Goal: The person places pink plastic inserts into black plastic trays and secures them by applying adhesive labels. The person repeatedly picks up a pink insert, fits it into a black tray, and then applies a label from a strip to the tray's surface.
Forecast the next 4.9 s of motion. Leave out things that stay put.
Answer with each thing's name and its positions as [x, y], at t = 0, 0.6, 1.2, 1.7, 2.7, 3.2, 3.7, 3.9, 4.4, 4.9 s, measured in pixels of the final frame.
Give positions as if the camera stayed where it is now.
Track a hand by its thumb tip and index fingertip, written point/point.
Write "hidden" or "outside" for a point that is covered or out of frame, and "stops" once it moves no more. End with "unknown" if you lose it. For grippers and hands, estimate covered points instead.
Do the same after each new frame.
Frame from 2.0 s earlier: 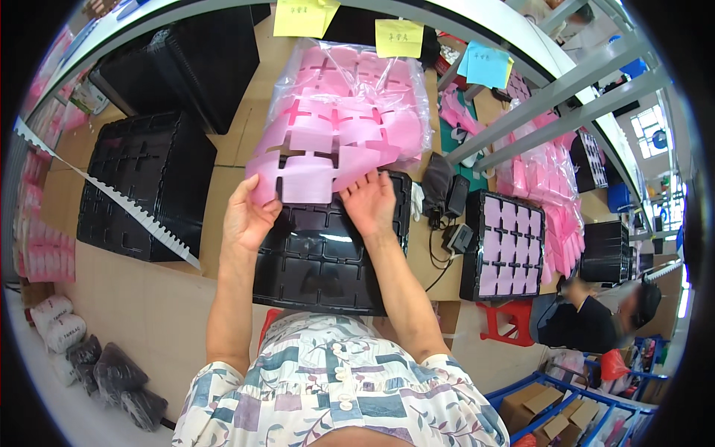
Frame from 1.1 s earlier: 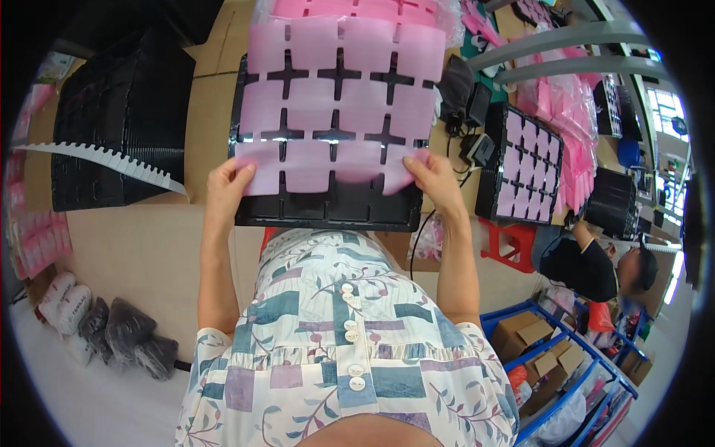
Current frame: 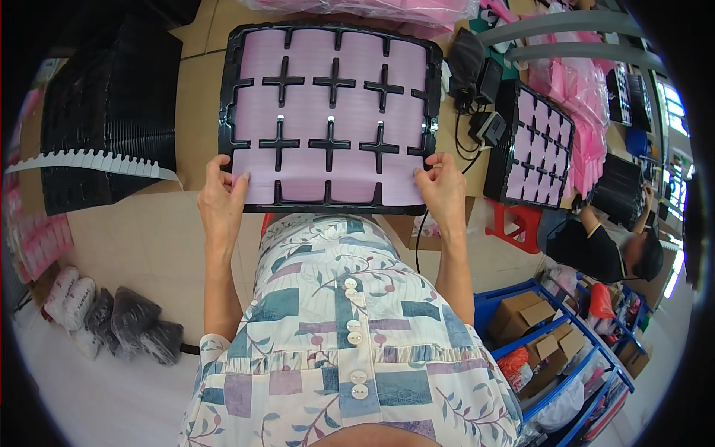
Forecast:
left hand: [244, 177]/[228, 158] [244, 177]/[235, 166] [247, 178]/[242, 168] [246, 179]/[239, 169] [247, 179]/[241, 172] [250, 185]/[245, 171] [309, 219]/[306, 178] [304, 191]/[295, 152] [291, 84]/[269, 53] [287, 73]/[268, 46]
right hand: [416, 171]/[429, 164] [414, 172]/[424, 175] [414, 172]/[423, 176] [415, 173]/[422, 175] [414, 173]/[421, 175] [416, 178]/[421, 175] [382, 215]/[395, 178] [393, 184]/[405, 151] [396, 92]/[413, 63] [404, 88]/[414, 61]

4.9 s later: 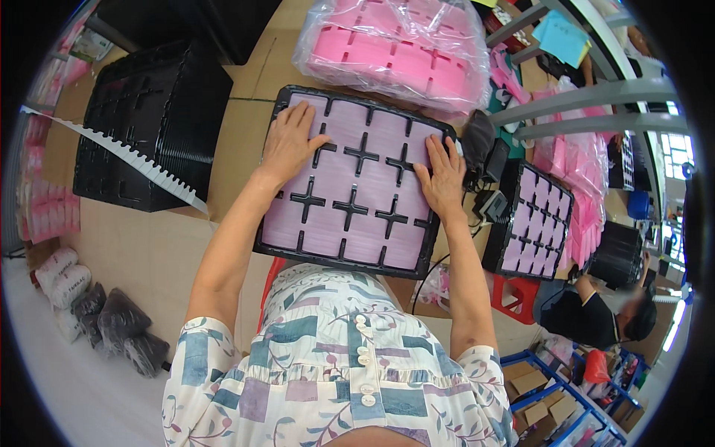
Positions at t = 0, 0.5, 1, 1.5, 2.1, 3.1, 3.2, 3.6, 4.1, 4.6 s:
pink slotted insert sheet: [356, 181] [355, 180] [366, 197] [518, 247] [529, 220] stops
black plastic tray: [356, 181] [356, 181] [369, 198] [518, 248] [529, 220] stops
long white label strip: [125, 154] [125, 154] [125, 154] [125, 154] [125, 154] [102, 154] [100, 154] [120, 134] [156, 128] [112, 169]
small white adhesive label: hidden hidden hidden hidden hidden hidden hidden hidden [242, 181] [293, 208]
left hand: [322, 138]/[309, 110] [267, 156]/[251, 137] [253, 204]/[245, 177] [492, 253]/[502, 220] [489, 247]/[496, 210] [162, 169]/[164, 159] [160, 168]/[163, 160] [186, 159]/[195, 151] [240, 179]/[243, 179] [195, 195]/[202, 190]
right hand: [418, 165]/[430, 140] [458, 188]/[465, 177] [448, 237]/[468, 219] [544, 274]/[549, 268] [557, 241]/[564, 238] [241, 203]/[236, 172] [243, 196]/[242, 163] [232, 201]/[234, 188] [252, 187]/[259, 182] [299, 207]/[300, 204]

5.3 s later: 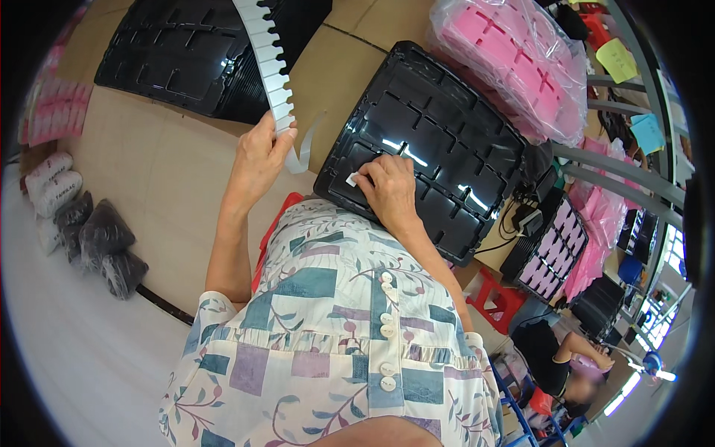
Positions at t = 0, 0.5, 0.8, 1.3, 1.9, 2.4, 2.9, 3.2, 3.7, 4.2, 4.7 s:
long white label strip: [268, 58] [290, 63] [283, 67] [298, 57] [282, 54] [243, 40] [251, 38] [264, 38] [266, 31] stops
small white adhesive label: [352, 179] [371, 169] [382, 164] hidden hidden hidden hidden hidden hidden hidden hidden
small white adhesive label: hidden hidden hidden [352, 146] [388, 100] [411, 73] [406, 73] [413, 71] [425, 68] [436, 66] [409, 70]
left hand: [291, 130]/[288, 120] [309, 135]/[306, 125] [308, 134]/[306, 124] [349, 148]/[352, 144] [342, 127]/[352, 140] [330, 130]/[333, 133] [343, 133]/[342, 137] [344, 136]/[343, 140] [342, 138]/[342, 139] [343, 135]/[344, 136] [345, 132]/[345, 135]
right hand: [360, 176]/[366, 175] [353, 183]/[357, 183] [393, 163]/[394, 168] [364, 149]/[362, 144] [366, 157]/[367, 156] [418, 69]/[422, 71] [408, 71]/[415, 67] [407, 73]/[413, 70] [410, 76]/[414, 73] [438, 66]/[438, 69] [411, 70]/[419, 67]

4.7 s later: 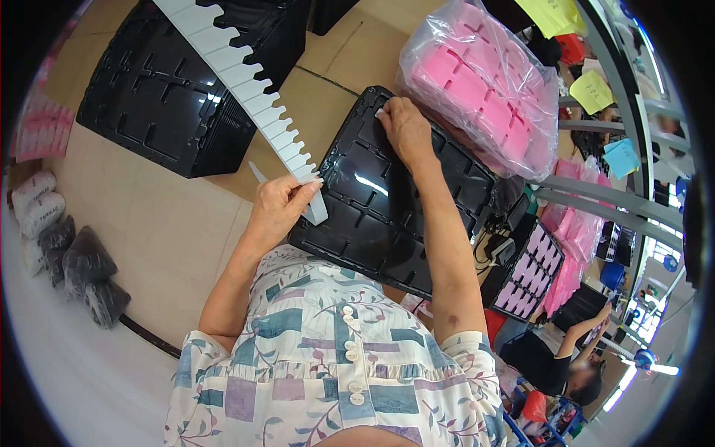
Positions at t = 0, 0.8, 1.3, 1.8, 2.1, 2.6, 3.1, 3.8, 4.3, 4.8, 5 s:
long white label strip: [240, 80] [247, 85] [284, 77] [268, 80] [269, 79] [259, 74] [265, 59] [252, 109] [228, 113] [238, 105] [228, 120]
small white adhesive label: [380, 113] [382, 158] [382, 194] [384, 194] [384, 194] [396, 201] hidden hidden hidden hidden hidden
small white adhesive label: hidden hidden hidden hidden [349, 181] [363, 192] [405, 205] [471, 185] [469, 185] [468, 186] [478, 194]
left hand: [316, 185]/[317, 186] [311, 188]/[311, 188] [333, 182]/[339, 178] [343, 189]/[342, 181] [349, 181]/[348, 185] [370, 195]/[370, 179] [341, 179]/[330, 157] [334, 191]/[339, 184] [342, 192]/[346, 181] [336, 183]/[341, 174] [343, 186]/[348, 180]
right hand: [382, 113]/[389, 110] [377, 125]/[382, 123] [379, 172]/[370, 171] [364, 178]/[354, 184] [358, 187]/[363, 186] [372, 191]/[374, 190] [414, 205]/[413, 208] [477, 183]/[479, 183] [474, 184]/[479, 184] [472, 188]/[478, 190] [473, 181]/[479, 184]

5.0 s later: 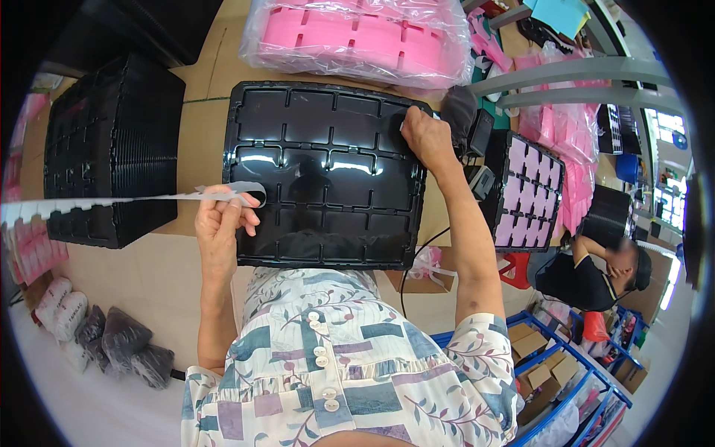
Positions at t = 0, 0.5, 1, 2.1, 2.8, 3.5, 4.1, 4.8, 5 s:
long white label strip: [112, 201] [123, 186] [113, 161] [131, 206] [123, 267] [140, 279] [142, 287] [132, 286] [111, 292]
small white adhesive label: [414, 133] [448, 145] [311, 218] [298, 225] hidden hidden hidden hidden hidden
small white adhesive label: hidden hidden hidden [264, 237] [402, 220] [387, 231] [389, 233] [390, 227] [403, 232]
left hand: [233, 198]/[236, 190] [231, 208]/[232, 193] [253, 206]/[252, 193] [254, 236]/[257, 228] [203, 255]/[211, 249] [217, 260]/[225, 253] [209, 265]/[216, 255] [188, 264]/[193, 255] [156, 272]/[160, 265]
right hand: [406, 121]/[413, 122] [454, 142]/[452, 146] [304, 187]/[304, 208] [271, 236]/[272, 233] [410, 217]/[411, 218] [394, 226]/[398, 224] [394, 228]/[401, 225] [394, 225]/[401, 228] [409, 229]/[414, 229]

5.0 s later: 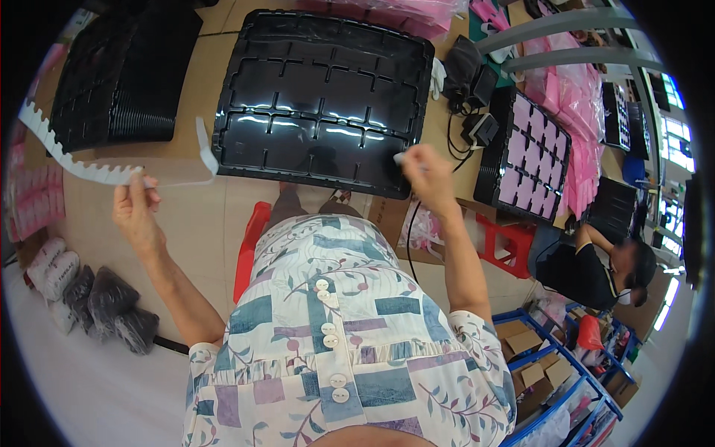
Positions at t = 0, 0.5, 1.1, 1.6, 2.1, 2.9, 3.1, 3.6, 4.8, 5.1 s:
small white adhesive label: [399, 159] [445, 203] hidden hidden hidden hidden hidden hidden hidden hidden
pink slotted insert sheet: hidden hidden hidden outside outside outside outside outside [344, 6] [339, 43]
clear plastic bag of pink inserts: [380, 10] [380, 10] [380, 10] outside outside outside outside outside stops
left hand: [135, 175]/[141, 169] [113, 208]/[101, 204] outside outside outside outside outside outside [278, 22]/[285, 18] [252, 57]/[263, 52]
right hand: [405, 156]/[411, 158] [451, 202]/[453, 205] [445, 228]/[447, 226] outside outside outside outside outside outside [461, 73]/[416, 65]

